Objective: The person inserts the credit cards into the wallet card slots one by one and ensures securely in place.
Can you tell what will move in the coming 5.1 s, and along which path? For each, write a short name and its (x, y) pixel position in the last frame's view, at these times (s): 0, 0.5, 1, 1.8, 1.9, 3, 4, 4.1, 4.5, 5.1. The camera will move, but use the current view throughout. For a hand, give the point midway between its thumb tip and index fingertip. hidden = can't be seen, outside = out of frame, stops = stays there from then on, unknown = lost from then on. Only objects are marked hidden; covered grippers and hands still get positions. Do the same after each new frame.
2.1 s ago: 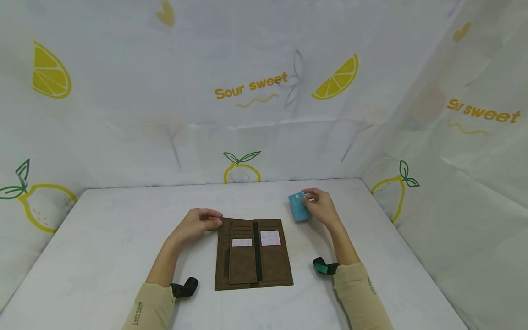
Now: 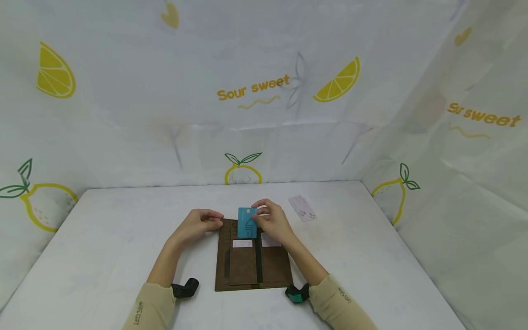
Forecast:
blue credit card: (248, 223) (244, 225) (242, 225) (242, 225) (242, 225) (241, 226) (244, 228) (243, 229) (243, 230) (242, 234)
right hand: (258, 213) (255, 215) (253, 215) (253, 216) (253, 216) (250, 217) (254, 222) (254, 223) (254, 227) (252, 233)

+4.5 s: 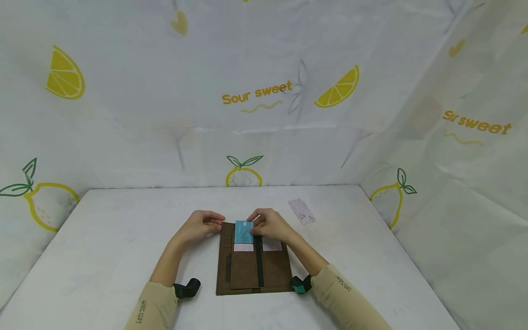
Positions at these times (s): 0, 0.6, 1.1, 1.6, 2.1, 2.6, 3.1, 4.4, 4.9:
right hand: (254, 228) (253, 234) (254, 236) (254, 239) (254, 240) (254, 237) (254, 236) (304, 203) (308, 206)

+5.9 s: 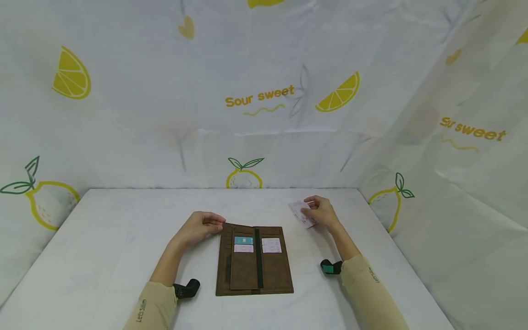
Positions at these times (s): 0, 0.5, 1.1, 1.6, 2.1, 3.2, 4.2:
pale pink patterned card: (302, 214) (303, 215) (297, 216) (284, 218) (276, 220) (268, 224) (269, 226)
right hand: (311, 207) (311, 205) (304, 204) (294, 206) (286, 211) (277, 214) (280, 217)

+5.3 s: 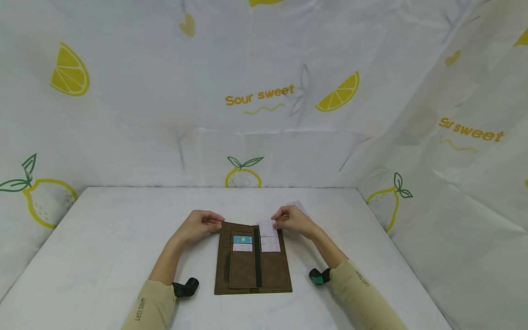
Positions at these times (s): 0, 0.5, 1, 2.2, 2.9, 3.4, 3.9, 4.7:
right hand: (280, 225) (281, 229) (282, 231) (301, 208) stops

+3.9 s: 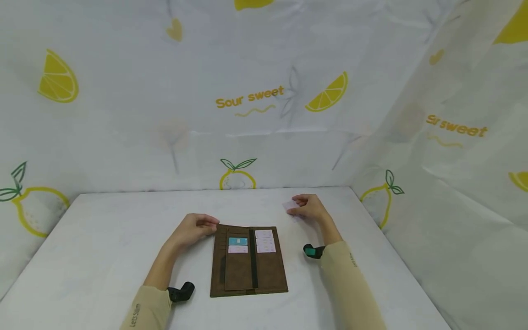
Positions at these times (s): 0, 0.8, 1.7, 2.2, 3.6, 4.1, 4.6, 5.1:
pale pink patterned card: (293, 209) (295, 212) (290, 210) (273, 210) (242, 218) (239, 220) stops
right hand: (297, 206) (299, 207) (297, 200) (280, 197) (254, 211) (252, 212) (249, 213) (247, 214)

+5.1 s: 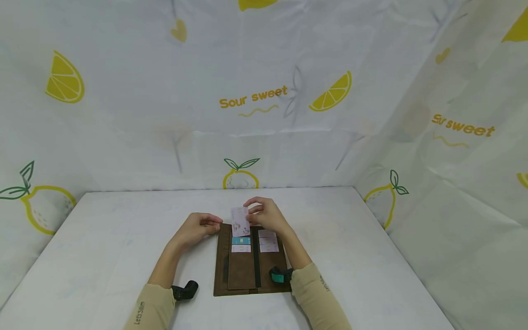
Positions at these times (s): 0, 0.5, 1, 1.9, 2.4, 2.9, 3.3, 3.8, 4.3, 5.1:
pale pink patterned card: (241, 222) (240, 223) (241, 224) (240, 229) (241, 231) stops
right hand: (250, 213) (251, 216) (253, 218) (253, 226) (253, 229) (252, 229) (251, 228) (251, 231) stops

